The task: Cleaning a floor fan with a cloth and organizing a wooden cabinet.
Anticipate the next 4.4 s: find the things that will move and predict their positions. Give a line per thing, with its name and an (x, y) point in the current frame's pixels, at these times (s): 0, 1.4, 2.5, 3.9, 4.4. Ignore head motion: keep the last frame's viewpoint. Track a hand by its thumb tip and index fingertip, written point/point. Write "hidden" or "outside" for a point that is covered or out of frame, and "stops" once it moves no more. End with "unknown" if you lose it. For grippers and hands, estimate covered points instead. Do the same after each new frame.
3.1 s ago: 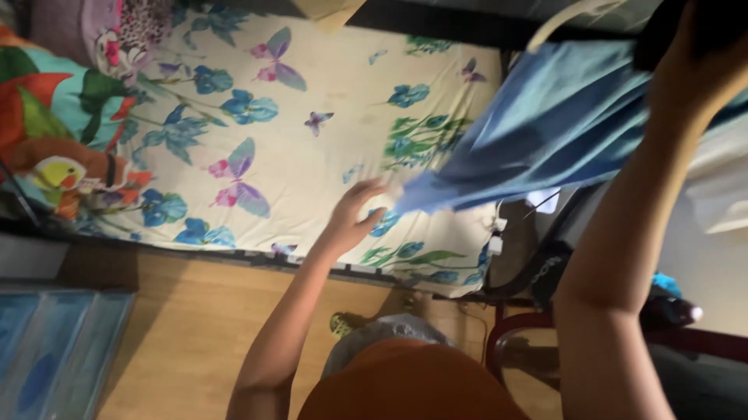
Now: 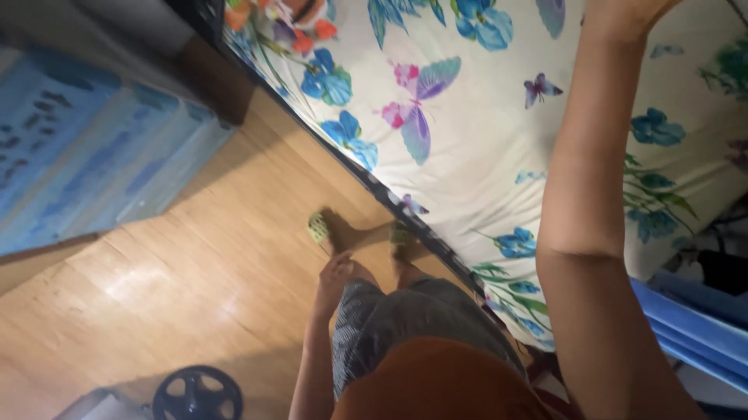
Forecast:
left hand: (350, 265)/(349, 252) (196, 149)/(200, 141) (185, 115)/(188, 109) (168, 70)/(178, 69) (197, 54)/(208, 54)

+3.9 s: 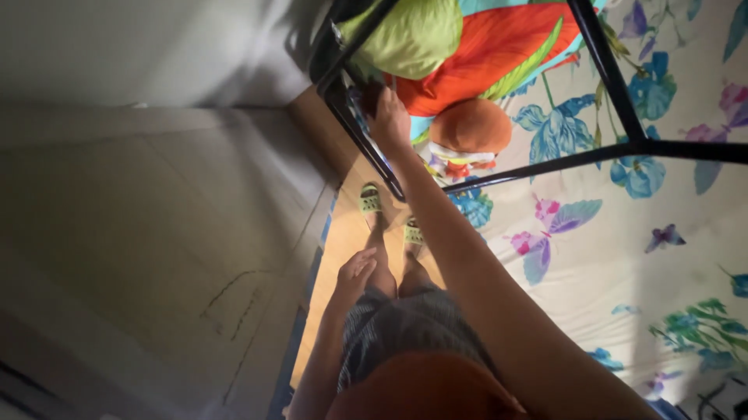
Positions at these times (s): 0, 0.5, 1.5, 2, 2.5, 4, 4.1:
dark maroon cleaning cloth: (370, 99) (421, 181) (380, 27) outside outside (319, 60) (319, 52)
left hand: (373, 264)/(374, 251) (399, 246)/(403, 236) unknown
right hand: (369, 112)/(384, 90) (426, 191)/(428, 175) (494, 260)/(494, 251) (488, 251)/(485, 241) (476, 256)/(474, 247) stops

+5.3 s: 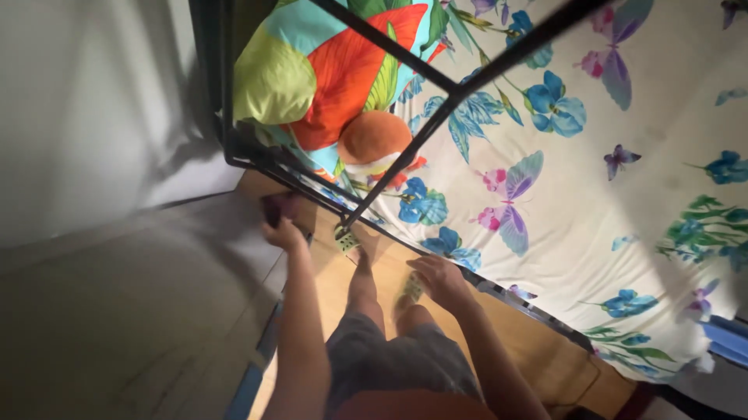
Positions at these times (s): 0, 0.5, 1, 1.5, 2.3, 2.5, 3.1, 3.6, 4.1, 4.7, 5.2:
dark maroon cleaning cloth: (277, 209) (353, 205) (328, 238) (359, 220) (415, 279) (409, 276) (475, 284) (463, 286) (495, 299) (529, 319) (545, 333)
left hand: (277, 208)/(265, 209) (355, 202)/(351, 194) (329, 242)/(322, 232) (365, 224)/(353, 215) (398, 274)/(404, 279) (396, 265)/(393, 272) (467, 261)/(491, 245) (476, 272)/(503, 242) (470, 275)/(489, 237) (470, 276)/(486, 237) (511, 302)/(533, 271)
right hand: (414, 274)/(409, 261) (464, 353)/(459, 343) (498, 387)/(495, 375) (455, 353)/(453, 341) (417, 282)/(424, 266) (405, 277)/(408, 264) (466, 281)/(471, 280) (455, 287)/(462, 281) (485, 294)/(497, 291) (515, 311)/(531, 313) (534, 333)/(553, 328)

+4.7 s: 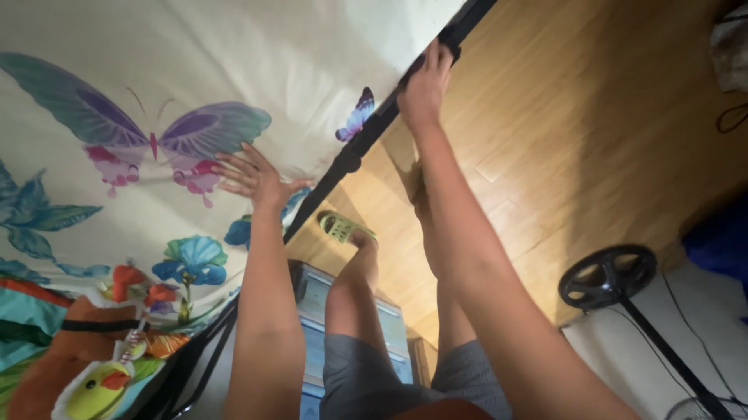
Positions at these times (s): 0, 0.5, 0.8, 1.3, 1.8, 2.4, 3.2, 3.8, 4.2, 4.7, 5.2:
dark maroon cleaning cloth: (437, 58) (488, 19) outside outside outside (479, 178) (497, 375) outside outside outside outside
left hand: (314, 182)/(238, 148) (355, 146)/(288, 89) (439, 38)/outside (437, 27)/outside (437, 28)/outside (420, 34)/outside (476, 323)/(469, 317) outside/(609, 418) outside outside outside
right hand: (410, 91)/(425, 50) (478, 47)/outside outside outside outside (473, 189)/(478, 167) (492, 384)/(515, 368) outside outside outside outside

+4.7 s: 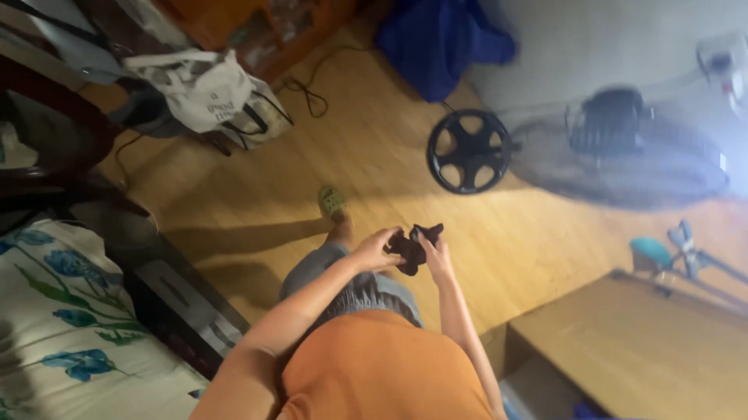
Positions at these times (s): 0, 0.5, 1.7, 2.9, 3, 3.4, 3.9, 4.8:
dark maroon cleaning cloth: (411, 247) (374, 104) (251, 41) (292, 28) (279, 23) (299, 2) (294, 11) (258, 31)
left hand: (403, 260)/(400, 228) (361, 117)/(349, 121) (294, 100)/(285, 92) (297, 111)/(289, 109) (299, 112)/(291, 112) (299, 113)/(291, 113) (302, 112)/(295, 112) (298, 108)/(291, 106)
right hand: (422, 236)/(420, 233) (388, 92)/(388, 97) (249, 46)/(248, 39) (292, 27)/(296, 22) (283, 20)/(285, 17) (310, 1)/outside (299, 9)/(300, 0) (258, 38)/(255, 27)

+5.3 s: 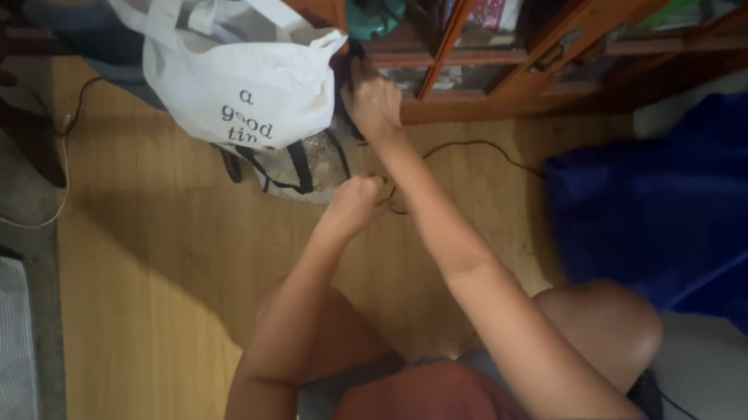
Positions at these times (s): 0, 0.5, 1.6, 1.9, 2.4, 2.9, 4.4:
dark maroon cleaning cloth: (352, 79) (380, 85) (439, 96) (441, 69) (496, 79) (498, 76) (408, 89)
right hand: (350, 86)/(358, 56) (376, 87)/(390, 68) (443, 87)/(447, 62) (442, 68)/(453, 48) (483, 71)/(498, 57) (496, 76)/(513, 52) (416, 89)/(424, 77)

